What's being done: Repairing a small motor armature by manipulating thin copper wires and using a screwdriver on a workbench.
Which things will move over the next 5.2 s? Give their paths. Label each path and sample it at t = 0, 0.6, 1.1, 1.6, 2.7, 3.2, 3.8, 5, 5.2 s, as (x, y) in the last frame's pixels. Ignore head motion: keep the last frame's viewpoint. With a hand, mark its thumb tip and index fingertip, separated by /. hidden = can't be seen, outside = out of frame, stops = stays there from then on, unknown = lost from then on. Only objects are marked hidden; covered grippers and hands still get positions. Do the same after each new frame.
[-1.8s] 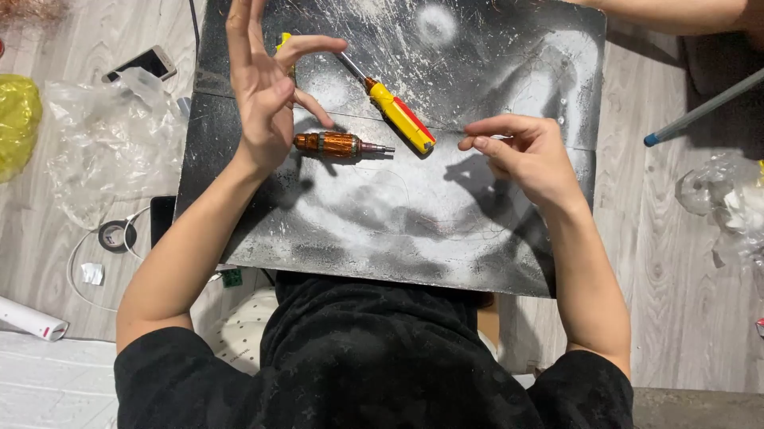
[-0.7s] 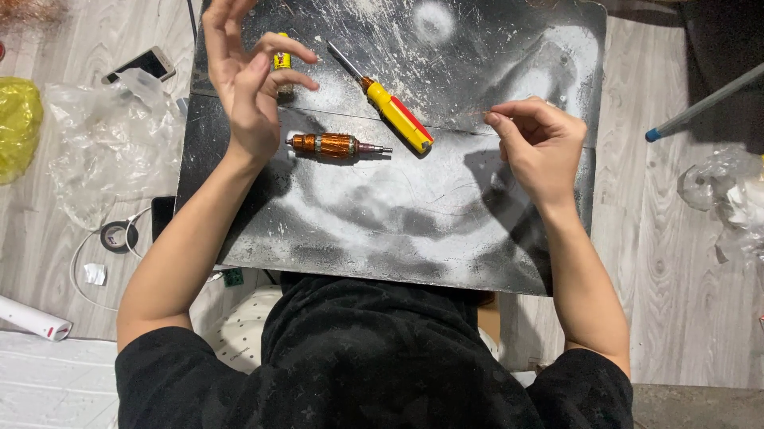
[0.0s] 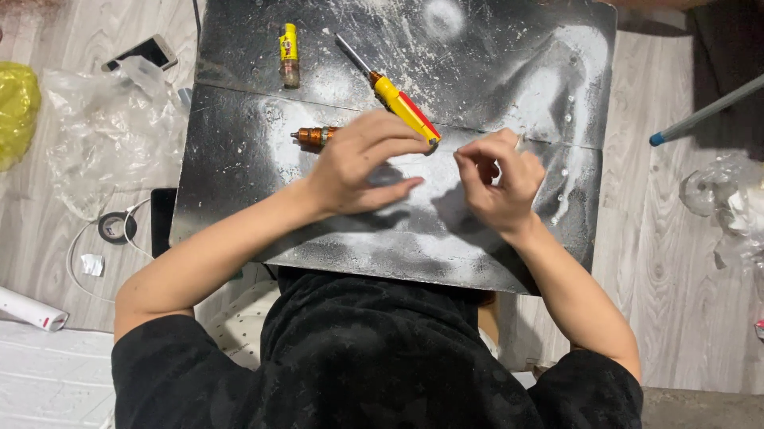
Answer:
thin copper wire: (454, 155) (427, 171) (436, 161) (436, 157) (421, 173) (436, 159) (429, 160) (448, 130) (491, 121)
left hand: (424, 179)/(429, 152) (400, 164)/(414, 162) (413, 156)/(421, 158) (406, 162)/(413, 161) (411, 159)/(416, 159) (403, 161)/(419, 163) (412, 163)/(409, 165) (389, 127)/(395, 122) (379, 96)/(383, 105)
right hand: (456, 149)/(462, 149) (439, 172)/(437, 182) (444, 163)/(447, 161) (449, 156)/(452, 157) (433, 174)/(435, 177) (444, 159)/(445, 162) (446, 150)/(442, 149) (463, 139)/(463, 135) (503, 112)/(506, 117)

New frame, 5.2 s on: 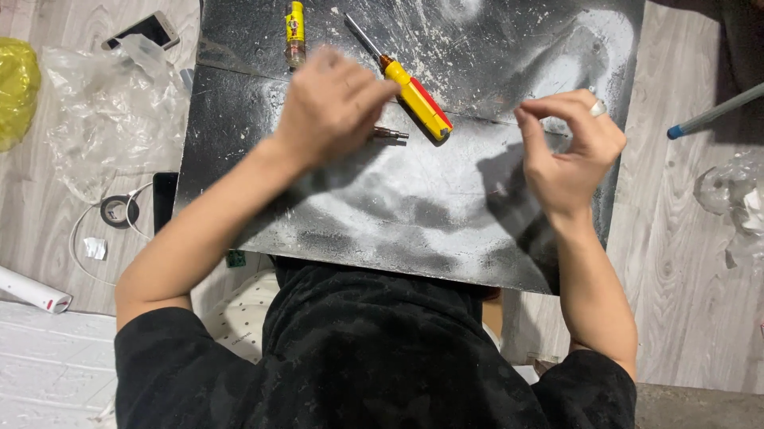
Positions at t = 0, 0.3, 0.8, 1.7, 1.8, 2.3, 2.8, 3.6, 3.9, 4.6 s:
thin copper wire: (507, 112) (520, 106) (542, 94) (527, 166) (520, 161) (498, 137) (505, 150) (519, 120) (519, 118) (477, 135)
left hand: (389, 83)/(393, 93) (328, 21)/(331, 37) (449, 23)/(462, 18) (477, 167)/(498, 154) (472, 160)/(488, 149) (461, 109)/(474, 114) (454, 123)/(478, 110) (424, 136)/(475, 124) (454, 142)/(480, 121) (459, 150)/(474, 131)
right hand: (521, 103)/(524, 108) (534, 95)/(534, 103) (539, 102)/(543, 104) (572, 92)/(570, 88) (569, 92)/(567, 88) (538, 129)/(573, 65) (549, 120)/(550, 86) (587, 96)/(641, 37) (586, 95)/(640, 37) (470, 141)/(477, 133)

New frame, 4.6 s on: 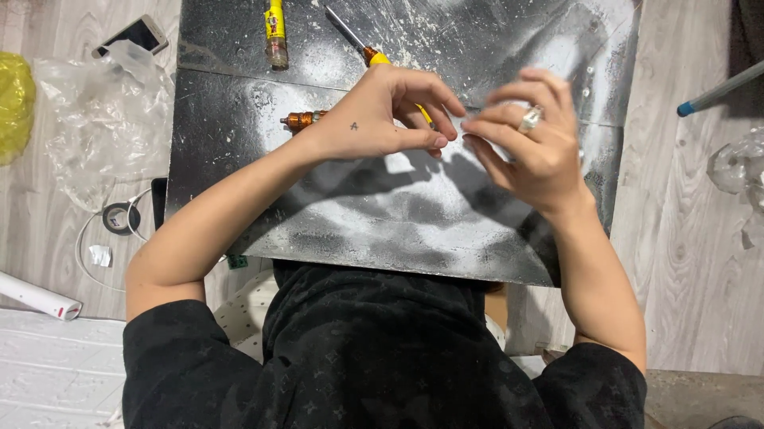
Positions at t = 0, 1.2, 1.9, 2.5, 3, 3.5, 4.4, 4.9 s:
thin copper wire: (466, 125) (496, 112) (520, 82) (520, 94) (486, 109) (498, 100) (491, 110) (454, 149)
left hand: (447, 142)/(462, 121) (446, 112)/(454, 115) (425, 61)/(420, 76) (435, 68)/(436, 82) (459, 137)/(467, 114) (453, 117)/(461, 98) (458, 82)/(442, 97) (485, 110)/(505, 71)
right hand: (460, 131)/(466, 123) (551, 123)/(549, 104) (538, 71)/(544, 77) (553, 80)/(548, 87) (510, 106)/(512, 109) (534, 96)/(551, 79) (527, 113)/(523, 112) (423, 201)/(421, 201)

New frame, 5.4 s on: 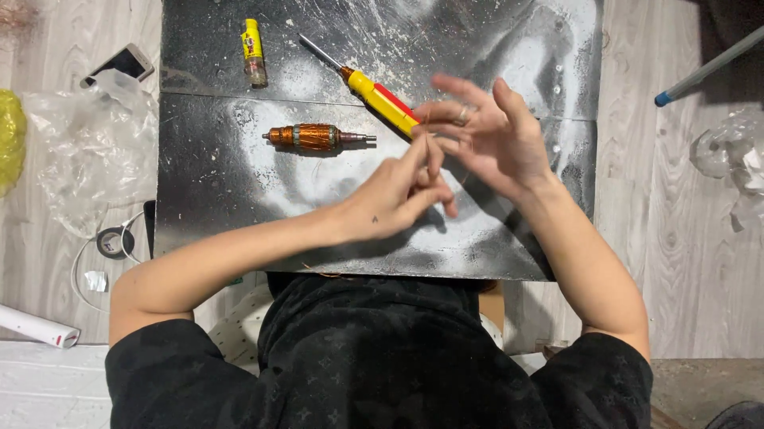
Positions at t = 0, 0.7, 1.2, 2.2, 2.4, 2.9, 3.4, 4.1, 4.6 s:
thin copper wire: (424, 133) (434, 167) (397, 184) (441, 184) (420, 202) (447, 196) (445, 189) (437, 160) (441, 166)
left hand: (450, 192)/(433, 183) (401, 222)/(401, 174) (415, 54)/(484, 86) (413, 149)/(441, 154) (387, 162)/(422, 136) (389, 190)/(449, 151) (422, 200)/(440, 116) (416, 166)/(420, 106) (417, 164)/(424, 126)
right hand: (497, 85)/(433, 83) (516, 80)/(483, 73) (426, 165)/(401, 164) (566, 70)/(521, 47) (540, 80)/(511, 58) (482, 131)/(481, 78) (468, 132)/(446, 125) (381, 197)/(392, 212) (390, 202)/(395, 214)

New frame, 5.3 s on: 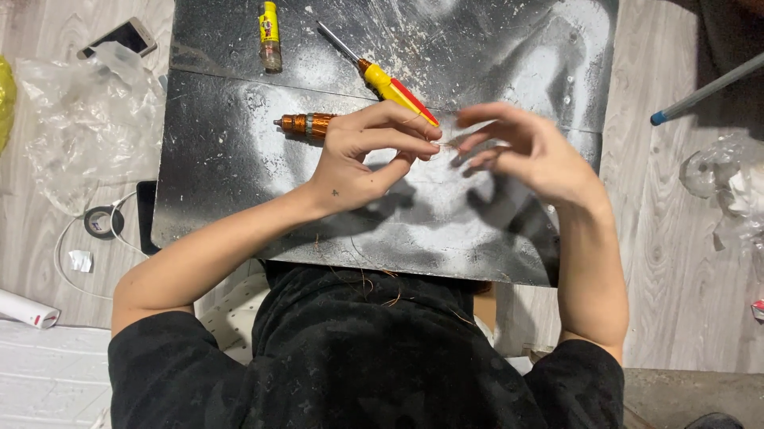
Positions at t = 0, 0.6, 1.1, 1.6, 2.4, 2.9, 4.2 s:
thin copper wire: (448, 167) (445, 157) (444, 149) (450, 167) (457, 170) (463, 170) (461, 158)
left hand: (414, 146)/(437, 153) (416, 143)/(437, 137) (414, 135)/(432, 121) (421, 165)/(443, 150) (426, 165)/(450, 160) (420, 159)/(448, 156) (427, 152)/(433, 104)
right hand: (481, 171)/(458, 120) (532, 117)/(533, 99) (573, 89)/(552, 96) (561, 98)/(539, 95) (509, 123)/(512, 134) (552, 110)/(569, 58) (508, 121)/(508, 120)

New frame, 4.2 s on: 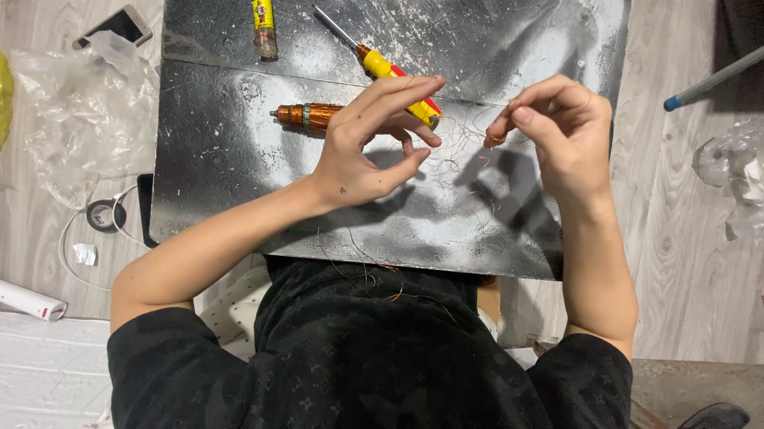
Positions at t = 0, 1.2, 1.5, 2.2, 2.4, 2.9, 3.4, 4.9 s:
thin copper wire: (463, 149) (465, 150) (464, 143) (459, 133) (462, 133) (452, 133) (446, 129) (536, 141)
left hand: (427, 144)/(433, 92) (427, 172)/(406, 45) (431, 160)/(378, 23) (418, 141)/(370, 17) (420, 139)/(370, 18) (441, 157)/(426, 69) (426, 132)/(411, 75) (576, 98)/(655, 27)
right hand: (513, 109)/(514, 108) (625, 80)/(560, 74) (503, 121)/(493, 103) (483, 119)/(490, 114) (493, 109)/(498, 106) (475, 122)/(474, 109) (480, 135)/(473, 135) (584, 60)/(607, 80)

